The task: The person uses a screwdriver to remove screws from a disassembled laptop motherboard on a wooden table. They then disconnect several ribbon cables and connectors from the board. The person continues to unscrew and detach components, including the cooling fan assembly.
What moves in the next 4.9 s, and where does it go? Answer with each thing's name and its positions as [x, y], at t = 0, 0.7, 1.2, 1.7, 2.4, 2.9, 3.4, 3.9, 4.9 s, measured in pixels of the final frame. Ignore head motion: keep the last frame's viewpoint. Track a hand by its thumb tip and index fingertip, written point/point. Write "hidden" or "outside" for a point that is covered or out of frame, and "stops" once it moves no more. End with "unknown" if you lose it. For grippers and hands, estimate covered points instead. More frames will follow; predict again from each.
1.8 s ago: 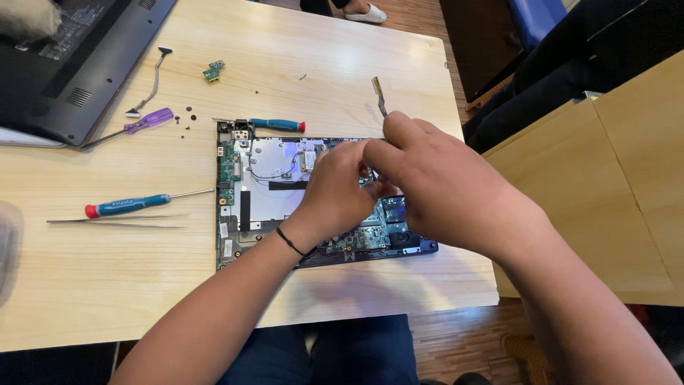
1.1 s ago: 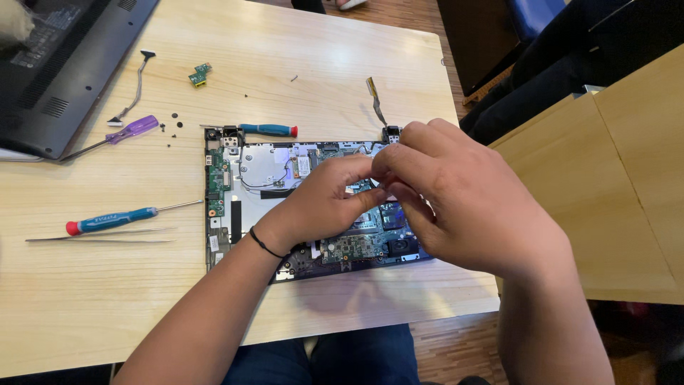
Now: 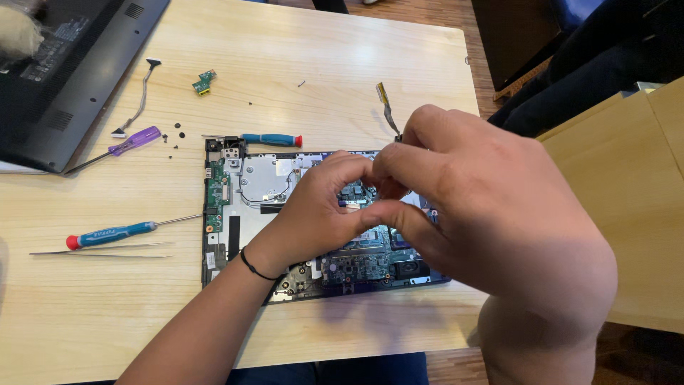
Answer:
red-handled screwdriver: [391, 188] [379, 188] [387, 173] [391, 177] [447, 145] [472, 124] [504, 96] [565, 64] [616, 82]
copper heat pipe heatsink: [394, 216] [394, 216] [394, 216] [391, 215] [388, 214] [393, 214] [403, 204] [361, 123] [293, 81]
left hand: [392, 210]/[383, 196] [384, 201]/[386, 198] [387, 201]/[391, 184] [390, 208]/[374, 189] [350, 226]/[352, 206] [355, 224]/[356, 204] [372, 212]/[362, 197] [319, 143]/[294, 132] [355, 170]/[345, 149]
right hand: [361, 214]/[390, 187] [412, 176]/[388, 184] [376, 172]/[377, 162] [378, 190]/[394, 182] [481, 137]/[459, 127] [495, 108]/[494, 85] [548, 74]/[567, 41] [652, 33]/outside outside

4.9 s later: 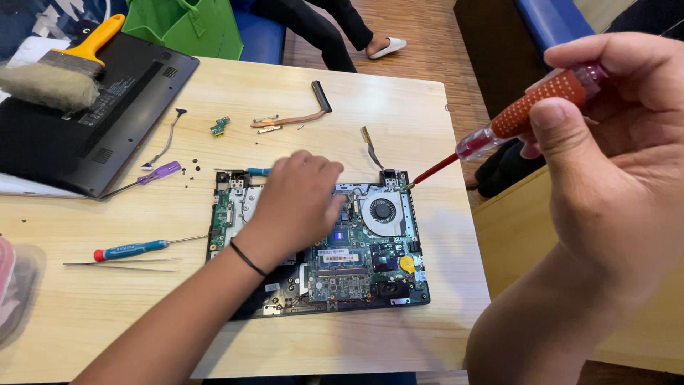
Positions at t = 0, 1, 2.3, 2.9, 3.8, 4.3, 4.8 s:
red-handled screwdriver: [500, 126] [455, 141] [489, 308] [427, 326] [399, 303] [388, 313] [383, 315]
open laptop chassis with motherboard: [315, 245] [322, 240] [351, 280] [323, 235] [315, 229] stops
left hand: [341, 199]/[333, 181] [358, 227]/[362, 189] outside/[394, 349] [280, 341]/[319, 296] [366, 256]/[381, 257] [361, 263]/[374, 268] [358, 270]/[376, 272]
right hand: [539, 90]/[565, 55] [458, 137]/[472, 106] [519, 297]/[543, 288] [433, 328]/[468, 306] [395, 309]/[424, 276] [382, 324]/[405, 297] [384, 333]/[397, 304]

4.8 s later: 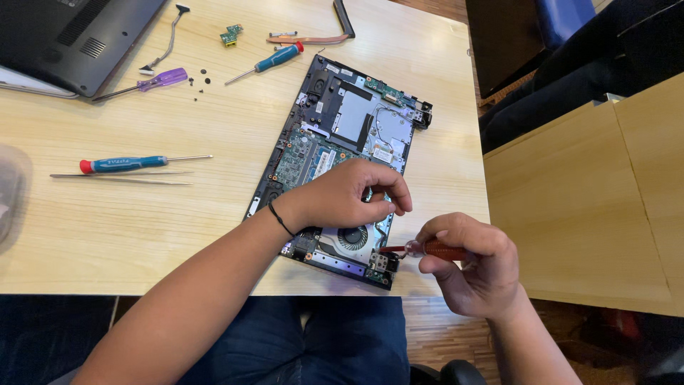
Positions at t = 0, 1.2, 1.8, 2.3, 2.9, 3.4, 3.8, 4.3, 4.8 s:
red-handled screwdriver: [425, 249] [431, 246] [424, 254] [408, 246] [405, 245] [396, 231] [404, 248] [417, 255] hidden
left hand: [387, 208]/[407, 212] [397, 254]/[401, 254] [387, 252]/[399, 253] [403, 255]/[408, 257] [402, 256]/[393, 259] [408, 250]/[400, 247] [410, 272]/[402, 249] [411, 263]/[412, 255] [410, 267]/[416, 258]
right hand: [424, 266]/[442, 239] [431, 260]/[457, 240] [400, 248]/[430, 254] [442, 260]/[403, 263] [417, 263]/[426, 262] [395, 243]/[393, 219] [415, 257]/[404, 258] [464, 270]/[396, 238] [400, 255]/[391, 218]

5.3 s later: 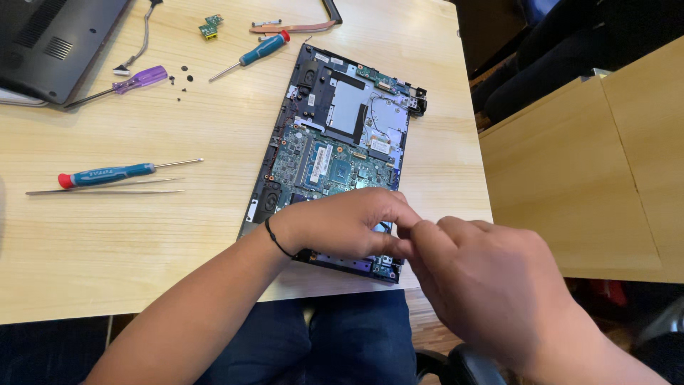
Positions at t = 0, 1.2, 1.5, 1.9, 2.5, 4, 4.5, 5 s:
red-handled screwdriver: hidden [414, 241] [413, 246] [412, 254] [417, 237] [445, 233] [465, 220] [447, 209]
left hand: [416, 258]/[421, 256] [414, 255]/[416, 259] [407, 270]/[396, 241] [412, 262]/[406, 254] [416, 255]/[416, 253] [411, 227]/[429, 224] [401, 196]/[412, 200] [397, 184]/[407, 187]
right hand: [412, 249]/[430, 251] [428, 252]/[447, 256] [469, 262]/[405, 268] [440, 249]/[412, 256] [423, 242]/[446, 245] [433, 244]/[453, 199] [466, 221]/[516, 187] [444, 213]/[488, 182]

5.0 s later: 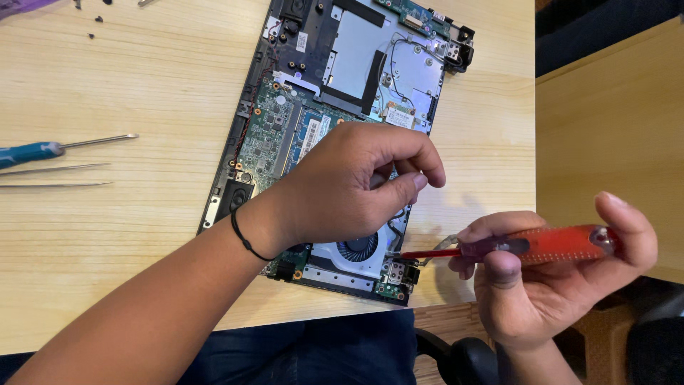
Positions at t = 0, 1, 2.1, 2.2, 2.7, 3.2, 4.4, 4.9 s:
red-handled screwdriver: [504, 247] [493, 270] [473, 287] [469, 298] [440, 286] [438, 313] [549, 75] [547, 84]
left hand: [421, 184]/[437, 191] [419, 189]/[435, 196] [418, 190]/[436, 199] [418, 193]/[436, 202] [421, 267]/[444, 273] [433, 302]/[438, 309] [339, 289]/[362, 237] [345, 278]/[337, 243]
right hand: [498, 252]/[590, 214] [471, 271]/[571, 259] [446, 295]/[491, 323] [438, 307]/[509, 294] [465, 272]/[517, 307] [513, 345]/[448, 347] [562, 100]/[568, 91] [566, 105]/[574, 93]

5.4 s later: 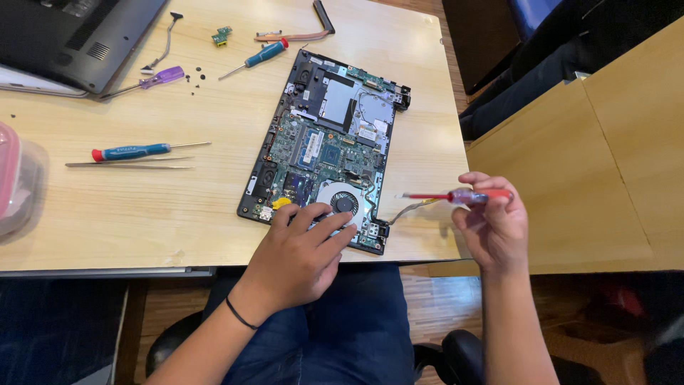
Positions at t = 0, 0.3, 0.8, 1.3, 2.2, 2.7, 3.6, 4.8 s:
red-handled screwdriver: [460, 196] [452, 227] [433, 220] [424, 215] [393, 229] [415, 220] [390, 230] [426, 205]
left hand: [334, 253]/[356, 228] [333, 246]/[348, 222] [354, 250]/[354, 214] [338, 236]/[342, 218] [348, 236]/[362, 215] [388, 231]/[408, 220] [396, 245]/[394, 231] [348, 217]/[355, 218]
right hand: [502, 197]/[480, 186] [476, 231]/[493, 210] [448, 227]/[465, 207] [436, 221]/[454, 200] [408, 235]/[408, 238] [398, 216]/[429, 218] [415, 232]/[386, 240] [423, 208]/[469, 167]

